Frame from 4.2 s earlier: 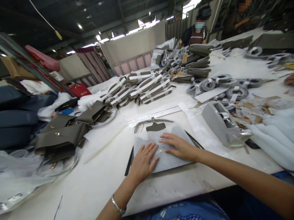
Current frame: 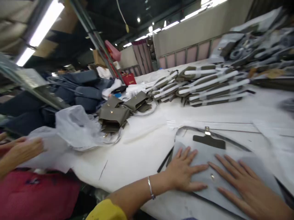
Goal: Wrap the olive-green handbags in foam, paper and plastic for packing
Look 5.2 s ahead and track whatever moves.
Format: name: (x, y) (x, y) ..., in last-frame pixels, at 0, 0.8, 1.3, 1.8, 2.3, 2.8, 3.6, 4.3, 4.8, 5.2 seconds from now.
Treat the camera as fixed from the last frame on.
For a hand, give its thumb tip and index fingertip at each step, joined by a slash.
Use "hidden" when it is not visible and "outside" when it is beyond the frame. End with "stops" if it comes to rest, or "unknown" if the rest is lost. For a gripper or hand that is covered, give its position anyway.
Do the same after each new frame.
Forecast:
olive-green handbag: (214, 171) (214, 171) (214, 171) (222, 165) (219, 170) (216, 174) (220, 193) (217, 196) (220, 195) (217, 199)
translucent white wrapping sheet: (216, 176) (216, 176) (219, 156) (223, 160) (221, 166) (217, 170) (233, 204) (223, 205) outside outside
left hand: (208, 191)/(209, 166) (204, 209)/(210, 186) (200, 176)/(201, 167) (205, 173)/(200, 166) (202, 170)/(195, 168) (204, 169)/(196, 161) (221, 219)/(222, 188) unknown

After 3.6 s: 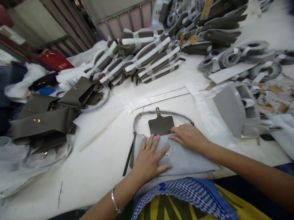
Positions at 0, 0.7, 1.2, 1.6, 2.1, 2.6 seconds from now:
olive-green handbag: (168, 152) (166, 154) (168, 152) (167, 157) (168, 158) (170, 160)
translucent white wrapping sheet: (174, 156) (168, 161) (176, 166) stops
right hand: (170, 138)/(173, 134) (176, 164)/(167, 154) (160, 118)/(157, 109) (176, 157)/(166, 160) (179, 157)/(166, 159) (168, 161)/(169, 163)

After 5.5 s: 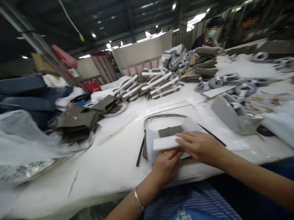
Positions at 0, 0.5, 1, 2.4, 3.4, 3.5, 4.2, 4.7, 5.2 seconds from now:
white foam roll: hidden hidden hidden hidden (240, 174) (223, 174) (187, 159) hidden hidden

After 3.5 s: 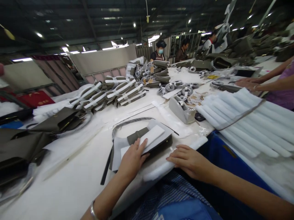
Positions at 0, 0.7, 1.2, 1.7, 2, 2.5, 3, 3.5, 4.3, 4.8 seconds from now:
olive-green handbag: (142, 144) (141, 144) (140, 144) (141, 143) (141, 143) (141, 144) (140, 147) (137, 145) (129, 143) (129, 144)
translucent white wrapping sheet: (142, 147) (141, 147) (140, 147) (140, 148) (140, 150) (142, 149) (141, 150) (137, 148) (128, 145) (128, 145)
flat white foam pad: (143, 142) (143, 141) (143, 142) (142, 144) (144, 143) (143, 143) (139, 146) (135, 144) (127, 141) (126, 140)
white foam roll: (176, 159) (151, 156) hidden hidden hidden hidden hidden hidden hidden hidden
thin white paper strip: hidden hidden hidden hidden hidden hidden hidden hidden (177, 124) (172, 162)
left hand: (145, 153)/(146, 140) (141, 160)/(145, 139) (138, 158)/(147, 142) (141, 159)/(148, 143) (153, 150)/(154, 138) (152, 152)/(154, 140) (146, 154)/(152, 142) (144, 152)/(144, 140) (137, 148)/(135, 137) (138, 148)/(133, 136)
right hand: (176, 164)/(166, 160) (149, 161)/(144, 159) (169, 144)/(159, 139) (168, 140)/(158, 139) (168, 140)/(158, 138) (174, 145)/(173, 139) (168, 144)/(168, 144) (170, 143)/(165, 139) (174, 122)/(174, 124) (162, 149)/(159, 137)

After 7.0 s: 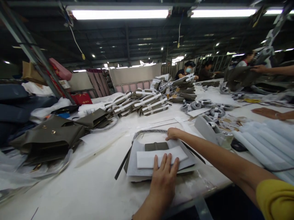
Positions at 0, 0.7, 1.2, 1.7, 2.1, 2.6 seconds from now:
thin white paper strip: (195, 193) (197, 194) (167, 127) (176, 150) (180, 153) (183, 155)
left hand: (176, 174)/(178, 159) (171, 174)/(179, 159) stops
right hand: (164, 136)/(167, 135) (162, 131)/(166, 131) (161, 124)/(165, 123) (182, 155)/(173, 155) (187, 166)/(179, 165) (194, 159)/(185, 154)

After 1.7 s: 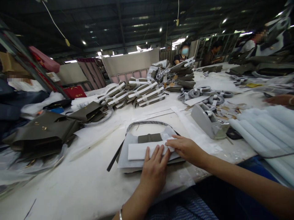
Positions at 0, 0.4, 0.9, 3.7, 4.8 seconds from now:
thin white paper strip: (168, 142) (171, 145) (173, 147) (172, 145) (173, 145)
left hand: (164, 164)/(169, 150) (162, 165)/(167, 149) (164, 164)/(172, 151) (163, 164)/(176, 160) (168, 166)/(175, 157)
right hand: (174, 146)/(165, 146) (178, 157)/(170, 157) (185, 150)/(175, 146) (186, 168)/(181, 165) (191, 178)/(183, 177)

